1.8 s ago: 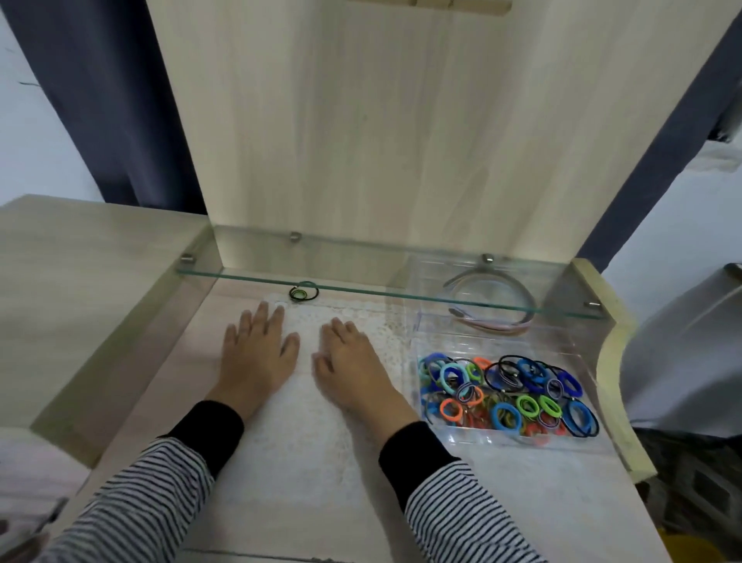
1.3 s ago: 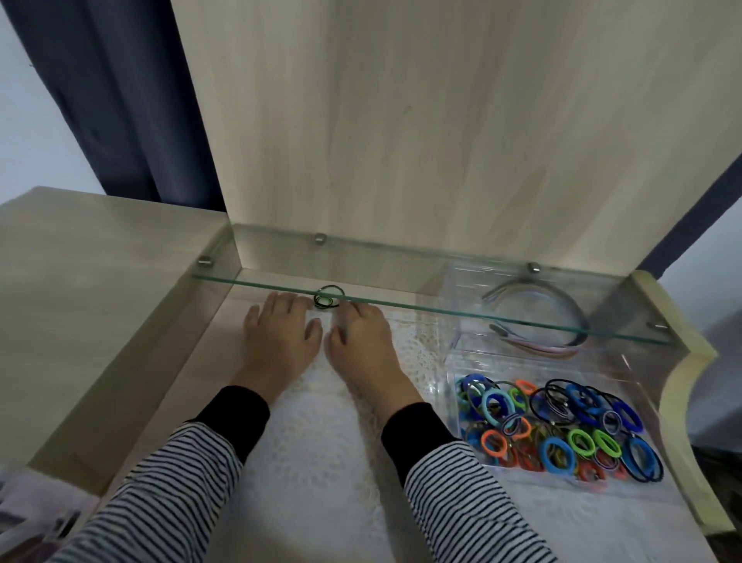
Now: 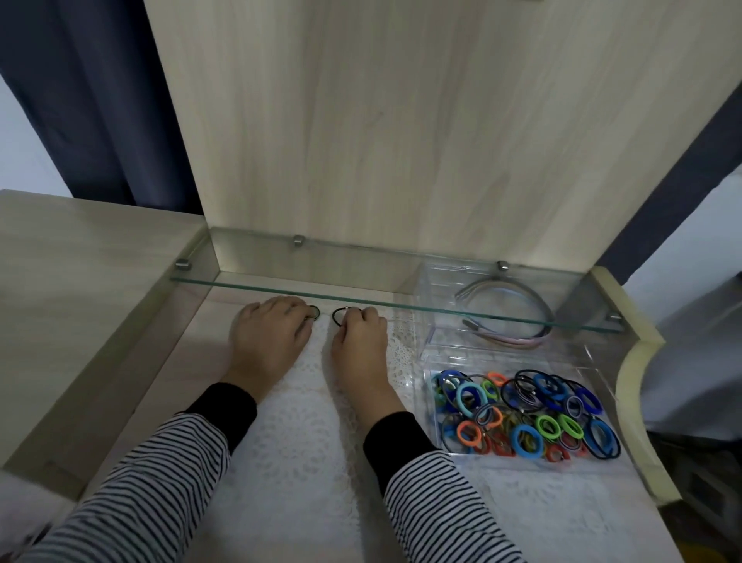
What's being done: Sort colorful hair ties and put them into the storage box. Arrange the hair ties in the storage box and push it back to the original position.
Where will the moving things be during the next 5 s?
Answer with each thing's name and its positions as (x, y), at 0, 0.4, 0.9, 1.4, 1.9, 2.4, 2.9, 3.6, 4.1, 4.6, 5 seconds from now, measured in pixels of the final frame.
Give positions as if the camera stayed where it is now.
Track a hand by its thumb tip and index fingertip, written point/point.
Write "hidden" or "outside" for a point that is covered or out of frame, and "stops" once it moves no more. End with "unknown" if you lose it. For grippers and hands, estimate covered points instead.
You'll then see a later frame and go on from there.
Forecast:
black hair tie: (342, 316) (359, 352) (506, 368) hidden hidden hidden hidden hidden hidden hidden hidden
small olive green hair tie: (313, 312) (323, 331) (451, 376) hidden hidden hidden hidden hidden hidden hidden hidden
left hand: (306, 322)/(305, 322) (316, 339)/(314, 340) (441, 384)/(441, 382) (498, 420)/(505, 388) (471, 416)/(484, 401) (515, 420)/(513, 406) (497, 408)/(507, 394) (501, 419)/(497, 389) (514, 409)/(517, 386) (469, 407)/(472, 384) (473, 421)/(466, 404)
right hand: (350, 336)/(344, 328) (377, 357)/(372, 351) (520, 379)/(520, 379) (591, 416)/(586, 424) (549, 405)/(532, 395) (558, 400)/(543, 394) (584, 402)/(551, 387) (557, 393)/(569, 369) (567, 390)/(573, 381) (557, 398)/(574, 382) (564, 399)/(576, 383)

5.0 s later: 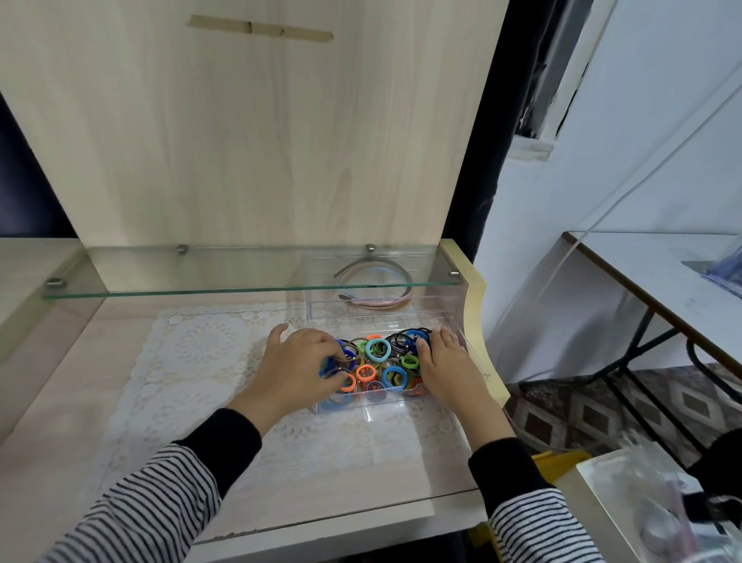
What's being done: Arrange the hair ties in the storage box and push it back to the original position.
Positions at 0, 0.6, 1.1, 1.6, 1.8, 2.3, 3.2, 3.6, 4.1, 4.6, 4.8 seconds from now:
clear plastic drawer of colorful hair ties: (381, 366) (381, 366) (381, 366) (381, 366) (381, 366) (390, 368) (387, 357) (385, 349) (381, 329) (373, 303) (372, 301)
left hand: (347, 370)/(344, 360) (349, 353)/(346, 352) (348, 357)/(341, 352) (335, 368)/(332, 337) (343, 394)/(317, 340) (338, 393)/(313, 348) (335, 380)/(313, 337) (332, 370)/(311, 331) (325, 350)/(306, 327) (321, 324)/(297, 293) (320, 322)/(301, 294)
right hand: (421, 340)/(435, 329) (427, 336)/(438, 324) (426, 335)/(437, 323) (442, 354)/(449, 340) (439, 360)/(463, 339) (418, 391)/(470, 338) (419, 377)/(464, 327) (413, 369)/(454, 321) (407, 351)/(453, 328) (389, 331)/(441, 303) (389, 324)/(450, 300)

